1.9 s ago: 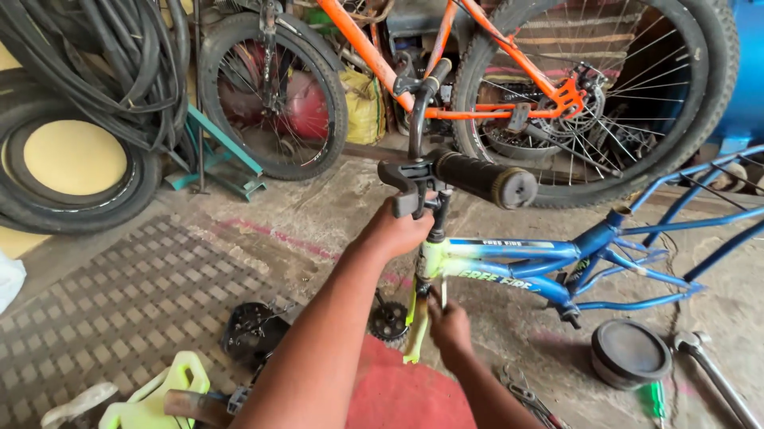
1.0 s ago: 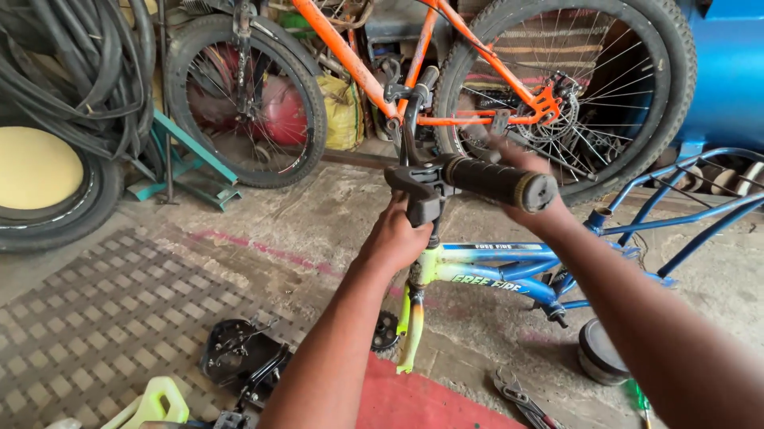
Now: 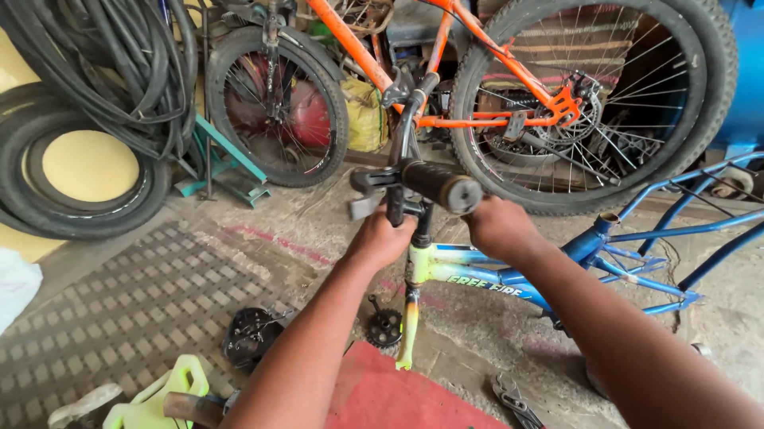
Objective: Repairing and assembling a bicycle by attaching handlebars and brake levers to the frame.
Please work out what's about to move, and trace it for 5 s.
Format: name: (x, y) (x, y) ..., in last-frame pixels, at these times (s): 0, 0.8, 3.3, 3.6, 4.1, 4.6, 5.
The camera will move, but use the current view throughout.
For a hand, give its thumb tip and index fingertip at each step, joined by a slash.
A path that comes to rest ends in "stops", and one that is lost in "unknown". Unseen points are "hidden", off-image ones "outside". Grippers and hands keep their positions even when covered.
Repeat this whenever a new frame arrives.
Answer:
blue and green bicycle frame: (495, 272) (511, 269) (524, 287) (524, 290) (537, 305) (558, 310) (544, 303)
black handlebar with grips and brake levers: (403, 155) (390, 162) hidden (393, 208) (415, 194) (449, 169) (461, 184)
small silver spanner: hidden (720, 186) outside outside outside (690, 319) (565, 264)
round black lidded container: (593, 379) (593, 379) outside outside hidden hidden hidden
left hand: (409, 218)/(404, 210) (414, 201)/(409, 200) (442, 186)/(462, 211) (422, 190)/(439, 208) (427, 198)/(446, 213) (450, 196)/(437, 209) (456, 193)/(437, 195)
right hand: (479, 209)/(473, 202) (701, 206)/(695, 205) outside outside unknown

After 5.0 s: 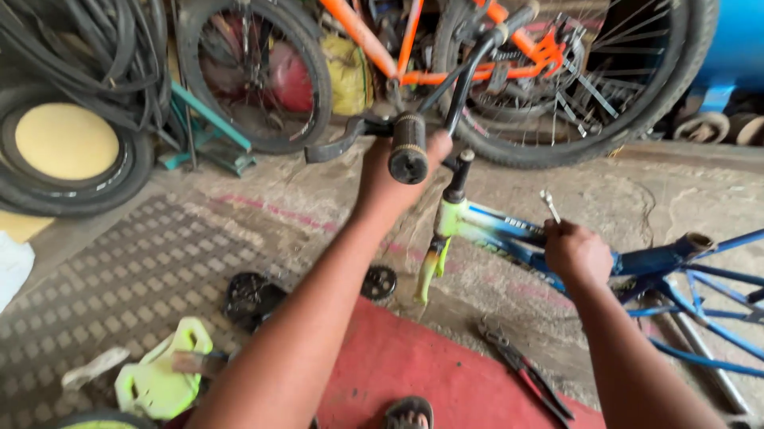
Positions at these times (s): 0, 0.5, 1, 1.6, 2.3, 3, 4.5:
blue and green bicycle frame: (531, 242) (520, 245) (529, 251) (505, 244) (510, 243) (481, 238) (489, 243)
black handlebar with grips and brake levers: (448, 131) (428, 143) (423, 136) (420, 125) (420, 128) (409, 126) (400, 114)
small silver spanner: (553, 211) (554, 210) (480, 137) (480, 157) (448, 150) (463, 151) (453, 183)
left hand: (443, 140)/(425, 145) (419, 140)/(410, 138) (413, 140)/(397, 139) (415, 137)/(403, 139) (418, 148)/(406, 144) (421, 155)/(408, 146) (414, 144)/(405, 146)
right hand: (546, 224)/(554, 231) (548, 219)/(557, 226) (497, 154)/(490, 135) (509, 170)/(497, 150) (484, 165)/(464, 134) (449, 165)/(445, 156) (453, 183)/(450, 193)

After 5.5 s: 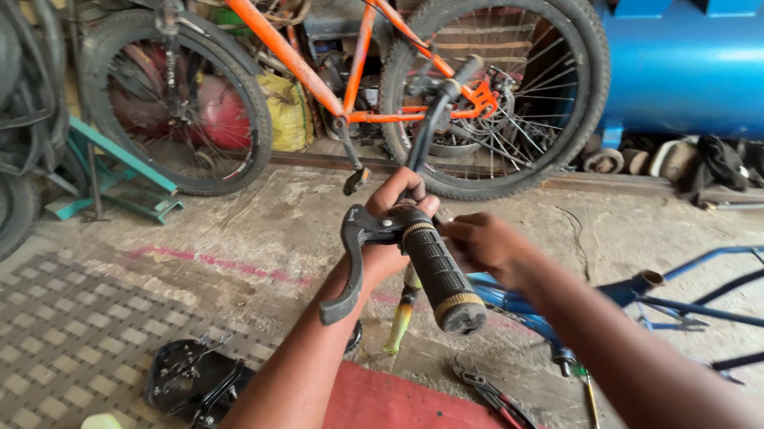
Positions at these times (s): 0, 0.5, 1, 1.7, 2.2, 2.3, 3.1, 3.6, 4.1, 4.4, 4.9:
blue and green bicycle frame: (507, 300) (527, 298) (512, 310) (531, 295) (528, 294) (532, 293) (525, 291) (525, 292) (547, 290) (560, 290) (566, 292)
black handlebar with grips and brake levers: (415, 161) (421, 164) (413, 166) (419, 161) (421, 167) (420, 167) (416, 167) (417, 164) (432, 169) (446, 172) (450, 182)
small silver spanner: (455, 220) (455, 215) (445, 226) (449, 210) (471, 220) (463, 212) (469, 214) (452, 213) (472, 204) (465, 203) (470, 212)
left hand: (437, 199)/(420, 202) (441, 206)/(417, 206) (435, 200)/(412, 203) (436, 202)/(413, 202) (439, 204)/(410, 203) (439, 204)/(410, 203) (435, 201)/(408, 202) (435, 201)/(409, 202) (441, 199)/(415, 197) (452, 203)/(426, 203) (444, 198)/(427, 198)
right hand: (451, 231)/(441, 237) (462, 203)/(457, 204) (450, 229)/(440, 231) (451, 205)/(447, 205) (467, 221)/(459, 227) (472, 208)/(466, 211) (464, 215)/(457, 223) (454, 208)/(451, 209) (475, 202)/(471, 211) (469, 200)/(460, 203) (470, 212)/(462, 213)

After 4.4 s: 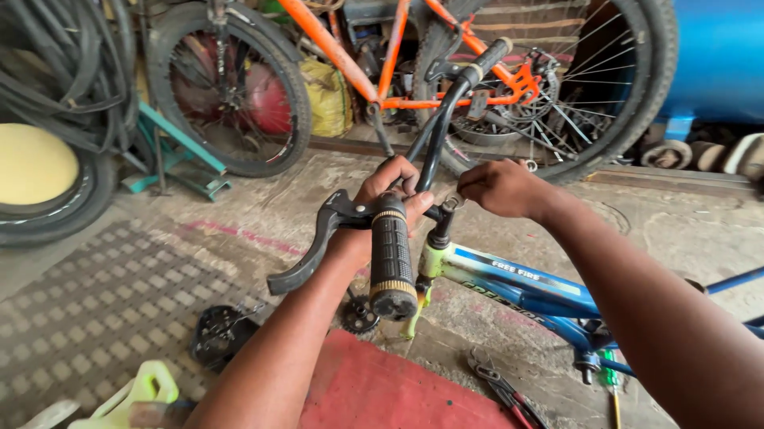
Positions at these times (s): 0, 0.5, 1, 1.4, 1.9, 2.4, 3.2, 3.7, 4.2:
blue and green bicycle frame: (537, 292) (551, 295) (554, 295) (554, 300) (522, 297) (504, 300) (517, 313) (480, 297) (483, 309)
black handlebar with grips and brake levers: (427, 167) (436, 176) (432, 180) (443, 192) (420, 185) (409, 187) (397, 190) stops
small silver spanner: (466, 197) (467, 206) (523, 210) (493, 175) (458, 205) (445, 203) (433, 220) (427, 206) (442, 231)
left hand: (433, 198)/(408, 197) (430, 192)/(412, 192) (423, 182)/(414, 149) (407, 177)/(412, 141) (385, 163)/(392, 161) (378, 163)/(387, 155) (373, 166)/(380, 159) stops
right hand: (468, 194)/(462, 197) (467, 207)/(460, 207) (500, 190)/(493, 194) (491, 184)/(494, 177) (462, 219)/(456, 196) (446, 214)/(436, 195) (438, 213)/(439, 193) (424, 201)/(414, 201) (452, 250)/(450, 253)

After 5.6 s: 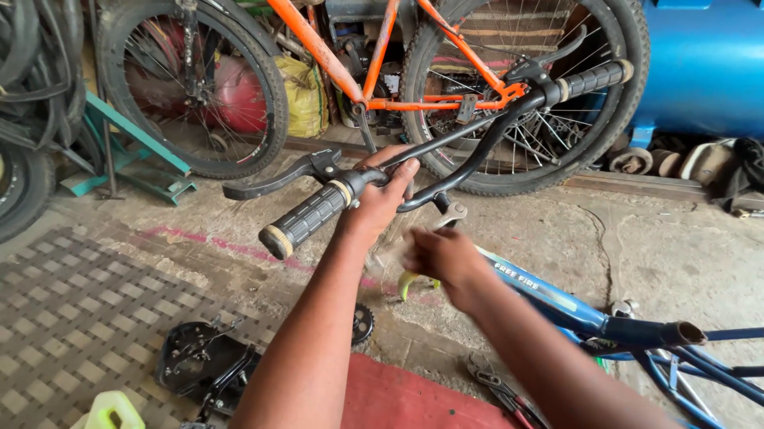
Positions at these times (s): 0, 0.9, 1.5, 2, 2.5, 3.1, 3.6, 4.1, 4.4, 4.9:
blue and green bicycle frame: (543, 300) (549, 307) (543, 293) (547, 283) (543, 294) (549, 301) (549, 298) (549, 299) (574, 309) (546, 303)
black handlebar with grips and brake levers: (438, 188) (438, 187) (450, 178) (437, 185) (454, 180) (447, 186) (444, 188) (446, 188) (449, 188) (441, 192)
small silver spanner: (442, 224) (409, 326) (393, 377) (400, 380) (442, 305) (511, 200) (495, 199) (498, 218) (452, 232) (500, 226)
left hand: (417, 163)/(419, 156) (417, 163)/(419, 157) (429, 148)/(428, 171) (418, 171)/(419, 190) (433, 147)/(434, 144) (422, 163)/(425, 160) (425, 162)/(422, 165) (422, 163)/(418, 168) stops
right hand: (419, 231)/(411, 237) (476, 272)/(464, 262) (437, 392)/(433, 377) (426, 401)/(425, 394) (435, 326)/(443, 322) (542, 216)/(532, 215) (513, 185)/(509, 183) (513, 219)/(516, 230) (441, 247)/(430, 258) (517, 235)/(510, 238)

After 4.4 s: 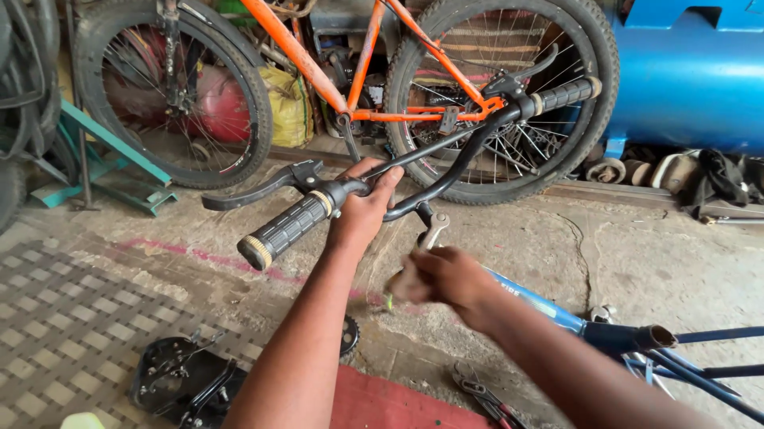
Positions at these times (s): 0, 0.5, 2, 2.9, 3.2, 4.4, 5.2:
blue and green bicycle frame: (543, 312) (517, 308) (518, 310) (515, 306) (517, 308) (516, 307) (560, 326)
small silver spanner: (429, 240) (474, 233) (470, 221) (473, 239) (474, 237) (481, 226) (436, 250)
right hand: (417, 254)/(408, 266) (491, 242)/(485, 244) (477, 213)/(477, 213) (481, 237)/(477, 254) (498, 242)/(497, 258) (508, 231)/(504, 241) (434, 270)/(427, 279)

